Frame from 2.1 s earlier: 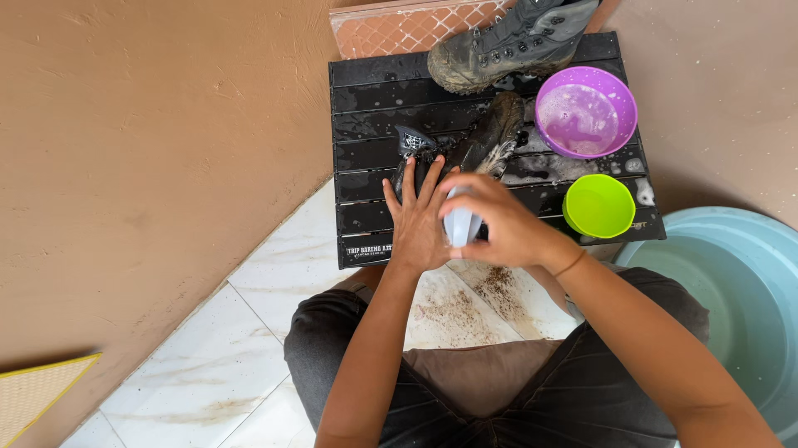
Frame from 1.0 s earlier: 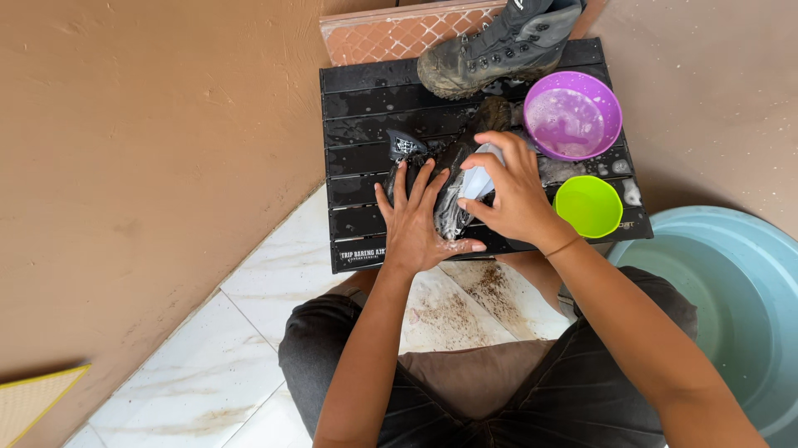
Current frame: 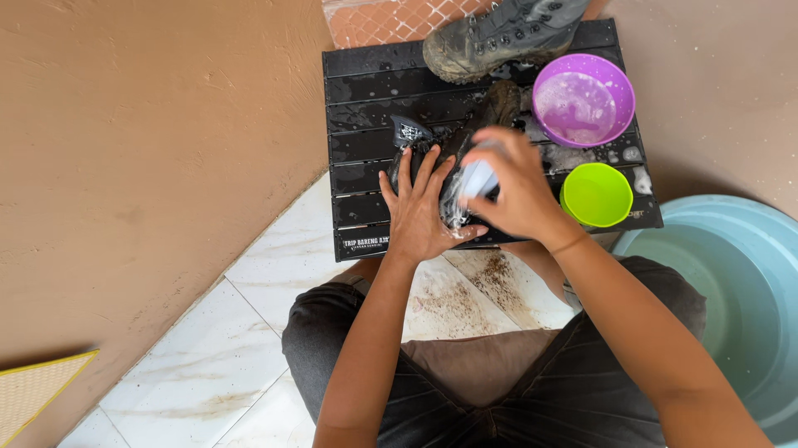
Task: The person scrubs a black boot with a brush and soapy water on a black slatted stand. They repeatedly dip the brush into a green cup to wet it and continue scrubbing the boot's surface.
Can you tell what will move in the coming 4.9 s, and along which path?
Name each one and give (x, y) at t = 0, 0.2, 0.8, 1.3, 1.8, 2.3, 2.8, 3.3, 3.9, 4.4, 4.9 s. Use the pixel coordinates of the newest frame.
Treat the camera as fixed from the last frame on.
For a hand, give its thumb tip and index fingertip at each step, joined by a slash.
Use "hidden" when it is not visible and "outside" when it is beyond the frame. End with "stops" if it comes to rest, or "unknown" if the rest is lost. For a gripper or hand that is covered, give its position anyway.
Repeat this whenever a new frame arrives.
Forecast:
black boot: (458, 164) (459, 152) (463, 166) (476, 188) (452, 202) (465, 213) (472, 218) (471, 211) (473, 210) (478, 207) (481, 207)
white scrub brush: (479, 174) (466, 202) (506, 178) (542, 160) (525, 177) (508, 155) (506, 151) (499, 137) (483, 145) (500, 131) (498, 132)
left hand: (484, 234)/(454, 158) (480, 236)/(453, 161) (453, 253)/(449, 162) (501, 258)/(511, 165) (487, 232)/(446, 164) (464, 226)/(430, 181) (458, 251)/(432, 196) (461, 244)/(430, 196) (472, 234)/(431, 195) stops
right hand: (468, 197)/(464, 163) (454, 234)/(446, 197) (487, 188)/(506, 158) (528, 171)/(575, 121) (495, 197)/(533, 150) (484, 164)/(515, 127) (488, 161)/(509, 130) (483, 142)/(503, 113) (466, 155)/(483, 121) (481, 143)/(505, 108) (475, 144)/(498, 109)

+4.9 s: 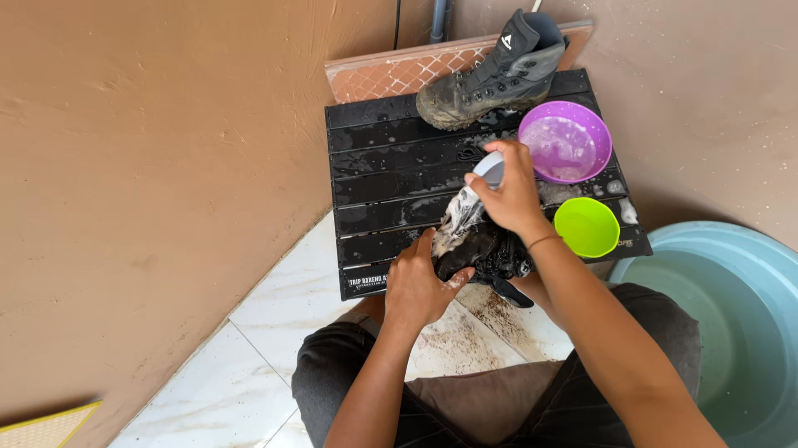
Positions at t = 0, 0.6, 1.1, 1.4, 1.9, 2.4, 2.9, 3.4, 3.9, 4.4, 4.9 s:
black boot: (476, 241) (476, 250) (476, 256) (473, 259) (475, 246) (472, 247) (474, 250) (474, 237) (451, 250) stops
white scrub brush: (487, 172) (463, 201) (455, 208) (449, 221) (470, 196) (471, 201) (458, 202) (485, 167) (479, 191) (479, 202) (484, 191)
left hand: (468, 272)/(430, 232) (468, 269)/(430, 231) (463, 275)/(428, 233) (463, 277)/(430, 235) (467, 273)/(428, 232) (464, 268)/(427, 230) (467, 274)/(428, 232) (464, 266)/(426, 228) (431, 274)/(419, 232) (456, 259)/(419, 227) (455, 258)/(419, 225)
right hand: (467, 183)/(486, 152) (459, 222)/(447, 189) (448, 233)/(436, 199) (439, 247)/(431, 211) (452, 217)/(454, 183) (452, 223)/(454, 190) (441, 222)/(441, 191) (470, 183)/(482, 149) (464, 210)/(478, 171) (457, 216)/(476, 187) (463, 200)/(490, 176)

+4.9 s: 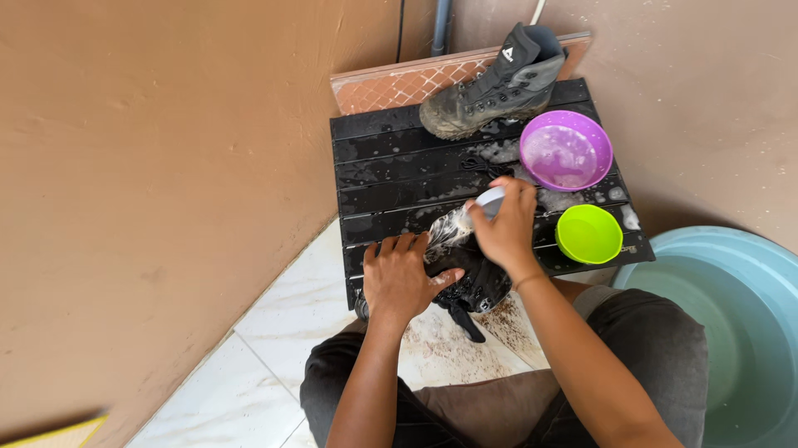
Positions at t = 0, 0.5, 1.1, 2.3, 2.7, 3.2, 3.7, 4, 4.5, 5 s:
black boot: (454, 261) (448, 261) (455, 257) (459, 256) (458, 252) (447, 266) (451, 262) (490, 227) (481, 220) (487, 218)
white scrub brush: (487, 202) (486, 202) (480, 221) (475, 212) (476, 208) (452, 227) (454, 219) (440, 231) (429, 238) (437, 242)
left hand: (461, 268)/(425, 236) (425, 285)/(404, 237) (438, 280)/(412, 242) (446, 272)/(419, 237) (448, 275)/(418, 237) (451, 279)/(415, 236) (449, 280)/(421, 236) (463, 276)/(430, 233) (457, 274)/(424, 234) (460, 273)/(431, 231)
right hand: (467, 210)/(493, 187) (469, 202)/(494, 186) (456, 234)/(472, 208) (455, 224)/(469, 197) (459, 222)/(469, 196) (442, 242)/(440, 209) (441, 233)/(444, 201) (423, 251)/(425, 217) (412, 258)/(415, 225) (418, 265)/(424, 233)

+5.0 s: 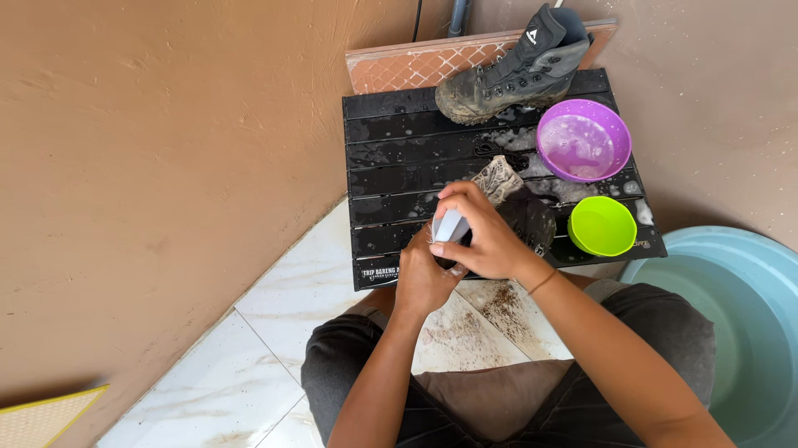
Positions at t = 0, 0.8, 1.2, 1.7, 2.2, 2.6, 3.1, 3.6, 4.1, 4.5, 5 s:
white scrub brush: (449, 227) (453, 222) (463, 201) (452, 225) (450, 219) (456, 201) (469, 187) (473, 183) (473, 187) (456, 216) (456, 226)
right hand: (428, 249)/(437, 217) (433, 242)/(439, 210) (448, 217)/(453, 191) (431, 249)/(438, 214) (430, 241)/(433, 209) (445, 214)/(451, 188) (449, 202)/(457, 180) (457, 203)/(461, 180) (454, 200)/(462, 180) (434, 236)/(440, 207) (432, 248)/(442, 215)

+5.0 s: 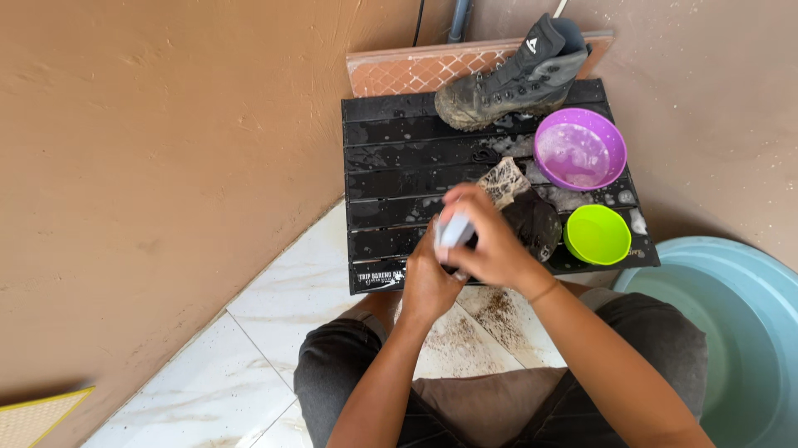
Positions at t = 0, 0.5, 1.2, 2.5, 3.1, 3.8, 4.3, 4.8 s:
black boot: (505, 208) (505, 209) (498, 222) (514, 210) (510, 211) (516, 205) (485, 231) (460, 231)
white scrub brush: (455, 231) (455, 225) (486, 194) (471, 227) (470, 232) (467, 214) (487, 193) (524, 176)
left hand: (476, 265)/(442, 218) (475, 265)/(441, 218) (472, 263)/(442, 217) (472, 264)/(446, 218) (475, 262)/(442, 216) (471, 261)/(434, 215) (476, 259)/(438, 211) (428, 263)/(402, 217)
right hand: (431, 252)/(441, 220) (437, 242)/(443, 212) (459, 208)/(470, 184) (441, 244)/(445, 213) (439, 238)/(447, 211) (433, 230)/(441, 203) (461, 208)/(475, 183) (493, 180)/(512, 165)

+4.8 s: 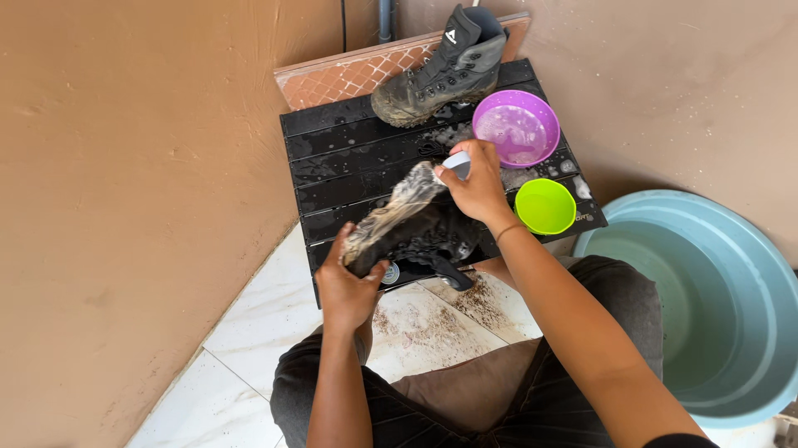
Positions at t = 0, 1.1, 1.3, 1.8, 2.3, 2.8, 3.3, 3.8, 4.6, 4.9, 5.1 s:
black boot: (411, 228) (405, 218) (405, 217) (392, 233) (397, 236) (375, 231) (208, 360) (200, 389) (350, 244) (391, 233) (388, 237)
white scrub brush: (454, 165) (450, 193) (450, 193) (450, 193) (450, 193) (450, 193) (450, 193) (450, 193) (450, 193) hidden hidden
lime green plastic cup: (545, 207) (522, 190) (481, 168) (386, 158) (395, 180) (448, 197) (449, 171) (473, 215) (513, 192) (434, 220) (411, 222)
left hand: (386, 265)/(353, 224) (374, 240)/(353, 221) (379, 244)/(353, 224) (385, 251)/(347, 217) (389, 252)/(350, 224) (352, 258)/(323, 231) (180, 407)/(131, 410) (180, 442)/outside (313, 272)/(291, 250) (370, 252)/(350, 229) (375, 240)/(360, 223)
right hand: (437, 172)/(453, 154) (504, 218)/(531, 163) (475, 204)/(482, 139) (418, 189)/(367, 157) (416, 218)/(384, 160) (445, 234)/(448, 151) (445, 199)/(455, 141) (471, 235)/(477, 190) (510, 226)/(521, 156) (440, 259)/(430, 183) (420, 257)/(408, 181)

